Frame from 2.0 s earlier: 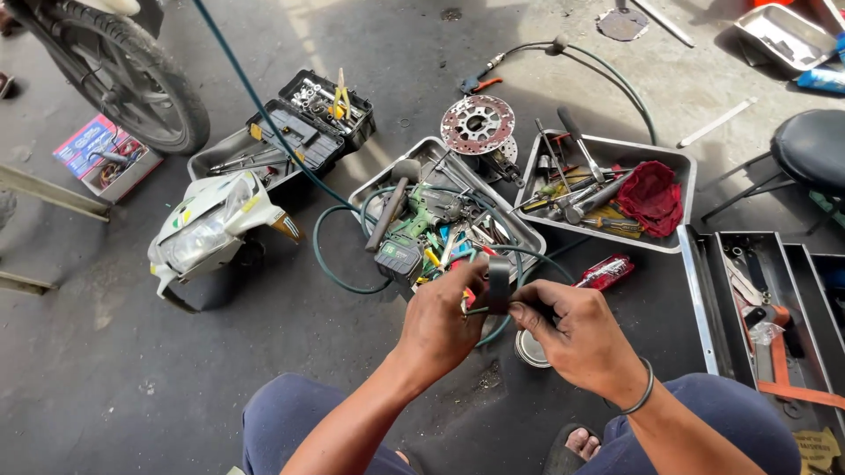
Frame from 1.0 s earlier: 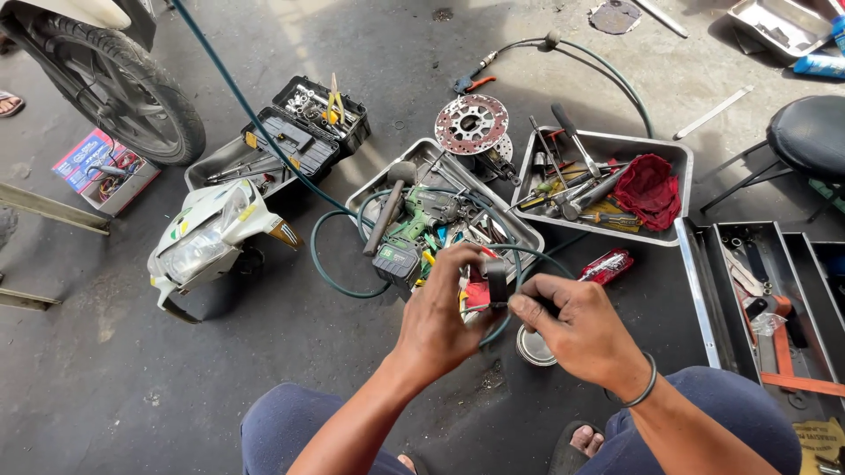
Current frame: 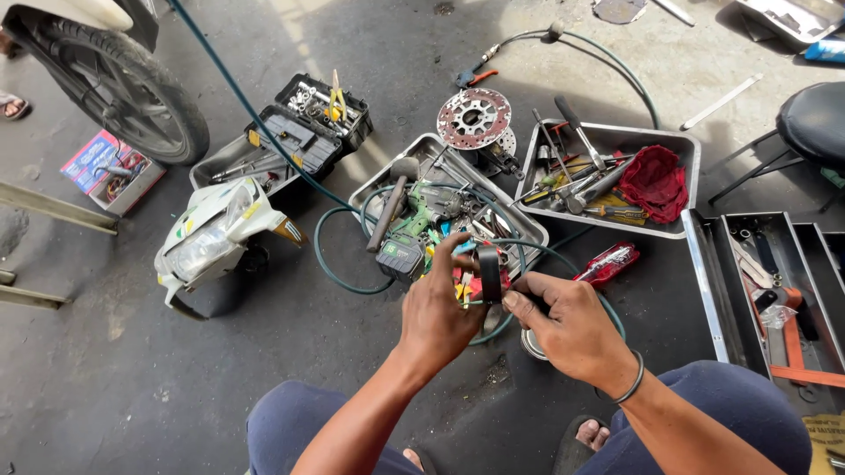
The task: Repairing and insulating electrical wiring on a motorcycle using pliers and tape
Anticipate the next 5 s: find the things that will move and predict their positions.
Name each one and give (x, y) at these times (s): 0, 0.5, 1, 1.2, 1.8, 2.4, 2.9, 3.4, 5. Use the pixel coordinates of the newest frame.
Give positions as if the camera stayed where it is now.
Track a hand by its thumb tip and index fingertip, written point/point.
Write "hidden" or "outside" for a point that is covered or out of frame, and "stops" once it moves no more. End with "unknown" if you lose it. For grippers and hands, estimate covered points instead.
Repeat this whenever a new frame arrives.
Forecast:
black electrical tape roll: (488, 274) (486, 276) (495, 316) (481, 281) (494, 325) (475, 293) (482, 273) (481, 288) (489, 259)
thin wires with white connector: (477, 302) (479, 305) (477, 314) (476, 309) (471, 312) (455, 325) (467, 313) (472, 310) (460, 268)
left hand: (494, 309)/(478, 252) (496, 311)/(476, 248) (515, 336)/(506, 294) (488, 312)/(471, 242) (485, 312)/(483, 297) (468, 292)/(490, 277) (500, 303)/(497, 263) (496, 321)/(471, 258) (470, 271)/(462, 263)
right hand: (514, 292)/(512, 314) (513, 291)/(505, 307) (503, 297)/(508, 306) (500, 301)/(504, 311) (507, 295)/(509, 299) (505, 297)/(510, 306) (507, 299)/(506, 301) (505, 300)/(510, 308) (478, 290)/(485, 278)

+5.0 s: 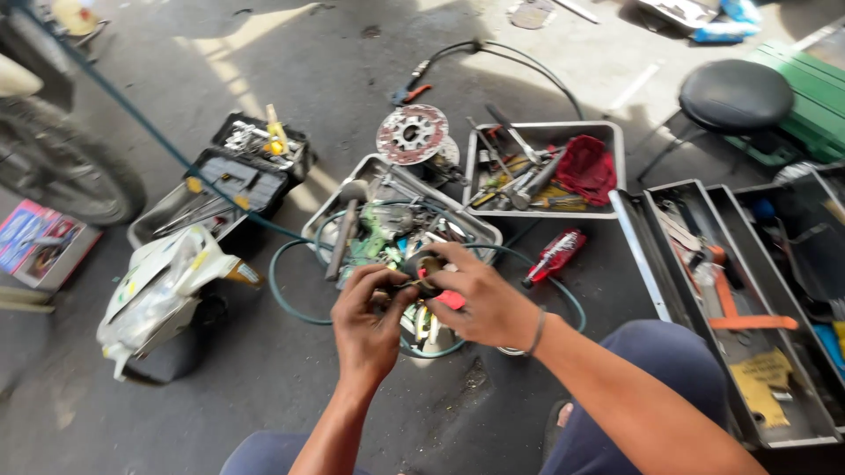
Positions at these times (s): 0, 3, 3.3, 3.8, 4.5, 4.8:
black electrical tape roll: (429, 270) hidden hidden hidden hidden (338, 427)
thin wires with white connector: (403, 284) hidden hidden (397, 436) (338, 472) outside
right hand: (424, 302)/(429, 289) (728, 218)/(726, 207) (685, 195)/(689, 199) (697, 200)/(697, 204) (448, 371)/(458, 377) (305, 409)/(307, 417)

